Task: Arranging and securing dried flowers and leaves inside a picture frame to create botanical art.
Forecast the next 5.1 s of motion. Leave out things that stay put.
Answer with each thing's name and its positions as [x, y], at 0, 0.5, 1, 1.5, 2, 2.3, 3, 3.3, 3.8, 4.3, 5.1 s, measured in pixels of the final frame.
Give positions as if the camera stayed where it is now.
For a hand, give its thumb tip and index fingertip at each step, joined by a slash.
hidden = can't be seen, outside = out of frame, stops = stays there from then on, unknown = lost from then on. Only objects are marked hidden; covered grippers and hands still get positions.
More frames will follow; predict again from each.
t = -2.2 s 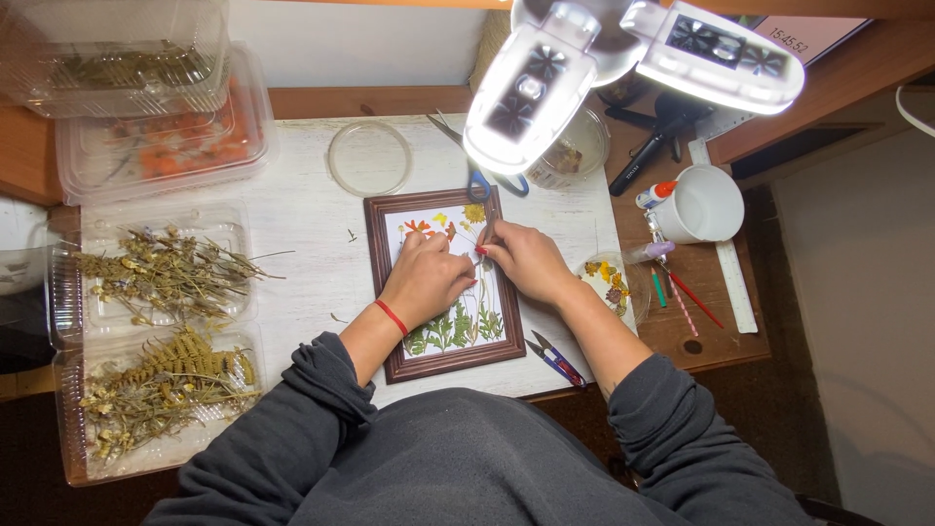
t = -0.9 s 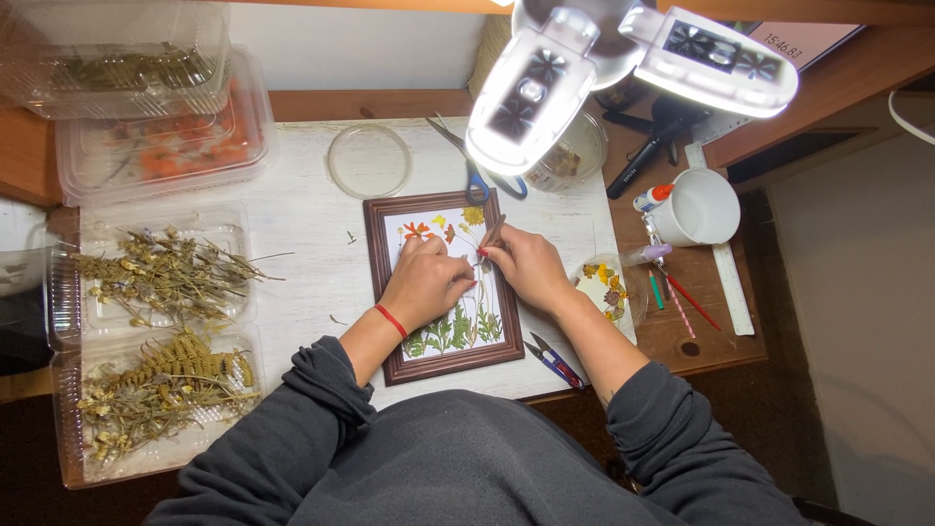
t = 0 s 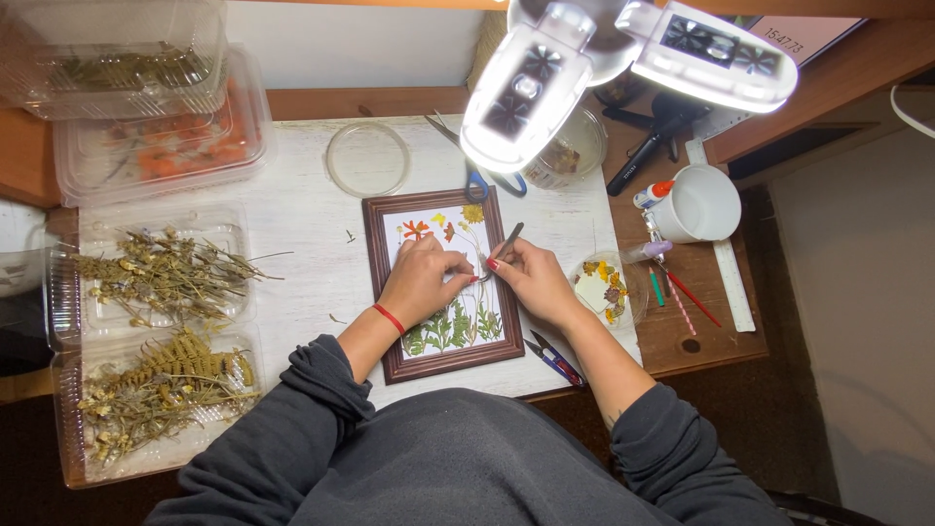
metal tweezers: [504, 250] [498, 246] [501, 239] [499, 236] [498, 236] [499, 235] [526, 256] [488, 281] [474, 279] stops
left hand: [471, 279]/[468, 278] [467, 263]/[462, 269] [453, 256]/[450, 260] [449, 271]/[460, 257] [443, 272]/[461, 253] [444, 271]/[461, 253] [417, 302]/[428, 277] [371, 350]/[367, 321] [334, 351]/[323, 318] [330, 354]/[320, 320] [328, 357]/[316, 324]
right hand: [493, 264]/[492, 261] [489, 262]/[490, 255] [491, 254]/[491, 250] [491, 248]/[491, 244] [490, 250]/[490, 244] [490, 249]/[489, 242] [518, 262]/[511, 275] [494, 296]/[497, 287] [477, 294]/[477, 276] [475, 292]/[482, 288] [470, 291]/[476, 286]

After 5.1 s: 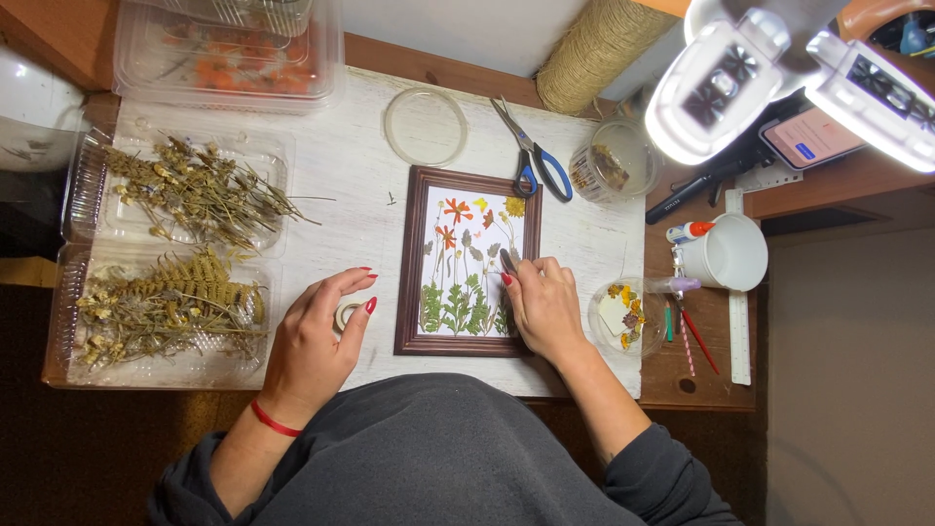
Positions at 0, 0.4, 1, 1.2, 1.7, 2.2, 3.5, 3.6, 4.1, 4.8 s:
metal tweezers: [508, 266] [508, 266] [559, 281] [563, 294] [568, 300] [568, 314] [554, 308] [554, 307] [560, 307] [542, 295]
left hand: [365, 308]/[362, 272] [367, 311]/[366, 273] [386, 309]/[386, 281] [404, 315]/[407, 290] [450, 346]/[462, 327] [478, 346]/[492, 326] [490, 352]/[501, 323] [495, 357]/[508, 315] [496, 371]/[515, 316] [446, 344]/[463, 320]
right hand: [509, 279]/[515, 275] [509, 281]/[513, 266] [552, 290]/[532, 290] [556, 300]/[537, 302] [559, 303]/[549, 308] [557, 317]/[549, 315] [543, 313]/[540, 312] [543, 313]/[540, 313] [549, 312]/[544, 311] [532, 304]/[533, 298]

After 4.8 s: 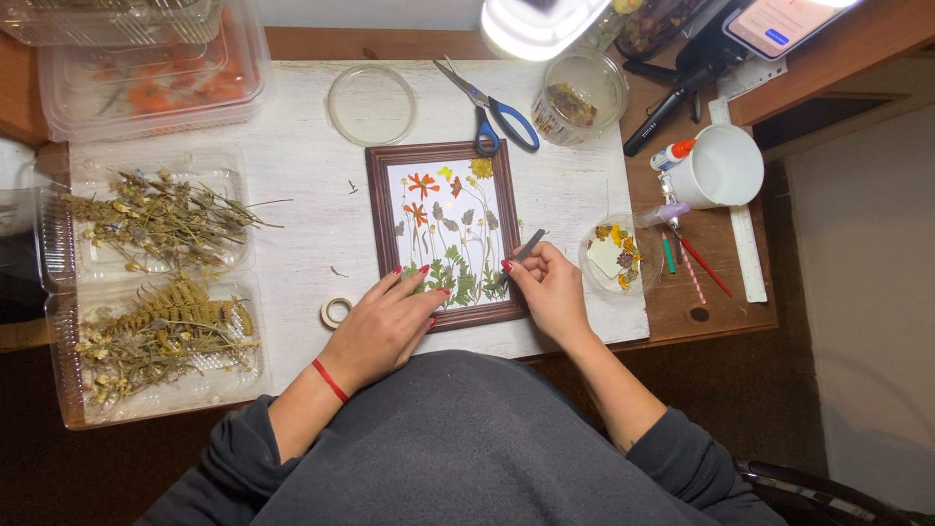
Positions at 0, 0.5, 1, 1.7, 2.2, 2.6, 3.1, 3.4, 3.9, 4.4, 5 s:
metal tweezers: [522, 254] [504, 245] [497, 238] [499, 238] [503, 237] [508, 240] [491, 234] [456, 234] [532, 235] [530, 246] [535, 240]
green pressed leaf sprig: [463, 276] [463, 276] [463, 276] [463, 276] [462, 276] [465, 278] [449, 277] [423, 276] [346, 240] [358, 239] [353, 244]
left hand: [431, 321]/[443, 294] [436, 323]/[446, 302] [436, 323]/[444, 302] [437, 324]/[444, 305] [438, 325]/[443, 305] [446, 335]/[453, 300] [427, 300]/[429, 280] [417, 296]/[422, 283] [347, 262]/[345, 256] [351, 249]/[349, 244] [439, 296]/[452, 281]
right hand: [512, 265]/[513, 259] [496, 258]/[500, 251] [489, 250]/[495, 244] [489, 247]/[493, 245] [489, 246]/[496, 244] [495, 249]/[499, 249] [479, 242]/[485, 245] [445, 245]/[450, 238] [520, 244]/[522, 237] [519, 253]/[521, 250] [528, 247]/[511, 252]

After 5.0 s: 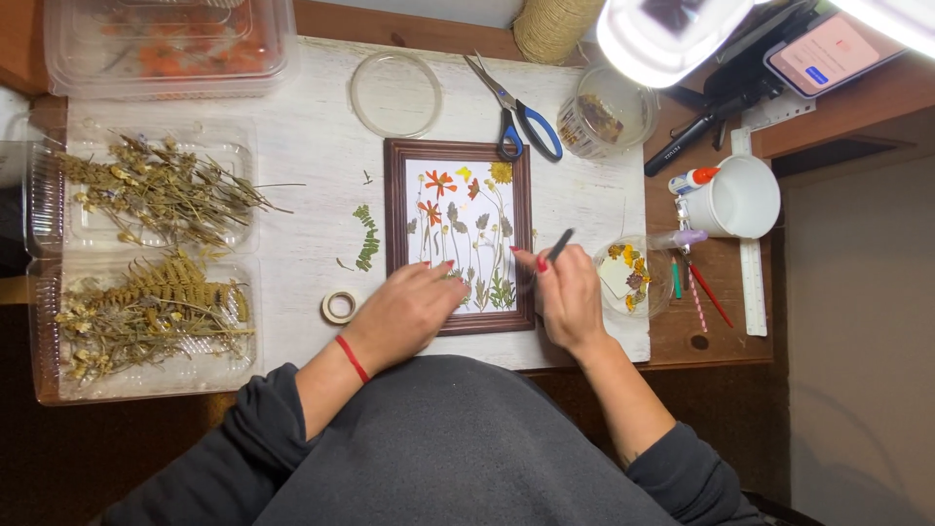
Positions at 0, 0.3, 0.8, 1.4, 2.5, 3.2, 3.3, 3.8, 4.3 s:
metal tweezers: [552, 254] [515, 263] [512, 259] [524, 253] stops
left hand: [451, 301]/[465, 287] [456, 314]/[470, 295] stops
right hand: [545, 260]/[525, 263] [510, 278]/[497, 250] [507, 274]/[494, 252] [518, 264]/[495, 256] [510, 269]/[495, 258] [518, 267]/[499, 266] [516, 267]/[497, 263] [512, 271]/[496, 268] [513, 266]/[494, 258]

